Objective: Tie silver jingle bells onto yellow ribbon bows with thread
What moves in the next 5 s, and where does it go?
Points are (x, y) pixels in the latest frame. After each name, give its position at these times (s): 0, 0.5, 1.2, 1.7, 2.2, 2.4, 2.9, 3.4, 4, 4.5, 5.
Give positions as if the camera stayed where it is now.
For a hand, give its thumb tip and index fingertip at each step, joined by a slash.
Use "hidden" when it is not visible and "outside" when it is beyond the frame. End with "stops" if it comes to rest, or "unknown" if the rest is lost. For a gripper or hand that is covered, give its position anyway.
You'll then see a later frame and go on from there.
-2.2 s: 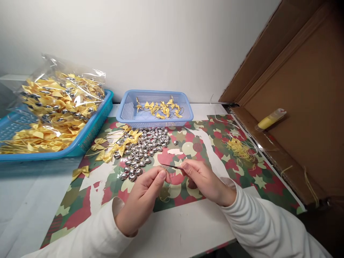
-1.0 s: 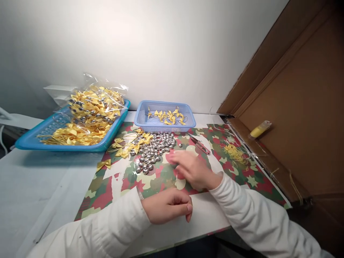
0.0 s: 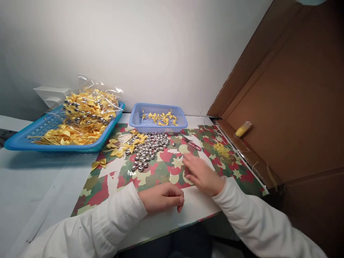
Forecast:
length of yellow thread: hidden hidden hidden (180, 153) (186, 155) (185, 169) (183, 173) (182, 173) (183, 173) (184, 171) (182, 176)
yellow ribbon bow: hidden hidden hidden hidden hidden hidden hidden hidden (138, 140) (167, 157) (173, 165)
left hand: (189, 202)/(178, 214) (168, 157)/(163, 169) (186, 144)/(177, 158) (202, 207)/(195, 217) (182, 212)/(193, 202) (157, 164)/(161, 161) (156, 158)/(152, 159) (138, 144)/(135, 141) (141, 141)/(135, 142) (170, 156)/(165, 160) (177, 168)/(170, 167)
right hand: (185, 176)/(181, 161) (207, 162)/(204, 154) (168, 157)/(157, 168) (178, 147)/(175, 148) (185, 145)/(177, 146) (188, 144)/(183, 146) (180, 154)/(180, 159) (181, 153)/(179, 159) (180, 154)/(179, 160) (183, 153)/(182, 160) (175, 162)/(174, 168)

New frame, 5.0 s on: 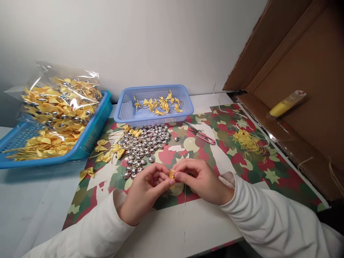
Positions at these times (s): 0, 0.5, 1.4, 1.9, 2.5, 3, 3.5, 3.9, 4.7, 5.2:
length of yellow thread: (185, 193) (185, 191) (185, 193) (175, 177) (174, 178) (174, 178) (176, 179) (178, 185) (184, 196) (184, 197)
left hand: (177, 179)/(170, 174) (176, 176)/(170, 186) (176, 177)/(172, 172) (170, 175)/(169, 164) (169, 180)/(170, 166) (170, 180)/(170, 167) (172, 182)/(173, 169) (173, 179)/(173, 166) (175, 175)/(177, 165) (175, 175)/(176, 165)
right hand: (174, 173)/(173, 179) (179, 165)/(177, 170) (177, 170)/(176, 176) (181, 177)/(180, 184) (180, 179)/(176, 182) (180, 178)/(176, 183) (180, 178)/(177, 186) (178, 174)/(174, 181) (179, 170)/(177, 182) (179, 170)/(176, 182)

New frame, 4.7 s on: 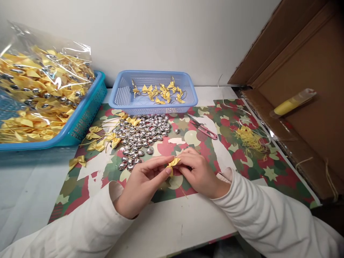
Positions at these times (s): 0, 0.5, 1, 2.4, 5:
length of yellow thread: (183, 190) (183, 190) hidden (185, 174) (189, 166)
yellow ribbon bow: (173, 163) (174, 162) (174, 162) (173, 169) (166, 164)
right hand: (179, 163)/(176, 175) (179, 164)/(175, 175) (177, 163)/(173, 172) (184, 161)/(180, 169) (201, 144)/(199, 146)

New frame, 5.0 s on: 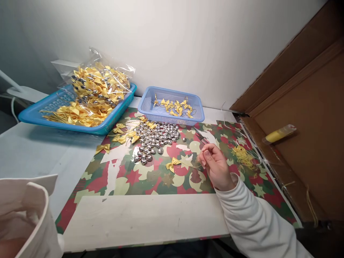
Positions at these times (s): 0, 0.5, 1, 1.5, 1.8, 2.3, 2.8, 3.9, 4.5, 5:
length of yellow thread: (192, 166) (193, 167) (191, 166) (189, 164) (190, 165) (185, 164) (178, 166) (177, 170) (198, 162) (200, 157)
yellow ribbon bow: (173, 164) (173, 164) (173, 164) (173, 164) (173, 164) (173, 164) (173, 164) (173, 164) (173, 163) (165, 152)
silver jingle bell: (161, 150) (161, 150) (161, 150) (160, 151) (160, 153) (159, 157) (170, 160) (175, 169) (193, 162) (189, 157)
right hand: (205, 150)/(203, 152) (204, 150)/(202, 151) (201, 153)/(196, 155) (196, 154)/(191, 158) (196, 153)/(191, 161) (185, 161)/(185, 167) (179, 166)/(181, 173) (177, 172)/(175, 169) (204, 164)/(199, 165) (227, 156)/(223, 158)

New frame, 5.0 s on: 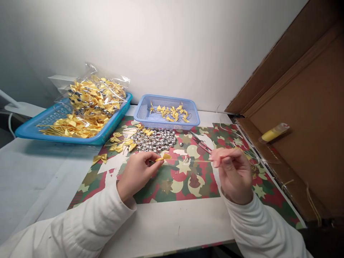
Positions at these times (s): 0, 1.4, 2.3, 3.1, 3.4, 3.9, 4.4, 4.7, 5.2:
length of yellow thread: (196, 161) (190, 169) (183, 173) hidden hidden hidden (181, 174) stops
yellow ribbon bow: (163, 158) (163, 156) (176, 172) (177, 177) (177, 176) (177, 174) stops
silver jingle bell: (186, 162) (172, 162) (180, 168) stops
left hand: (163, 160)/(161, 165) (163, 158)/(160, 161) (176, 175)/(169, 184) (176, 178)/(173, 187) (172, 174)/(170, 188) (175, 174)/(173, 182) (176, 174)/(173, 180) (174, 175)/(170, 181) (172, 175)/(169, 181)
right hand: (221, 159)/(217, 162) (210, 163)/(205, 167) (182, 176)/(193, 186) (182, 174)/(191, 185) (184, 171)/(191, 184) (183, 171)/(190, 184) (183, 174)/(189, 186) (181, 177)/(188, 188) (180, 178)/(188, 189)

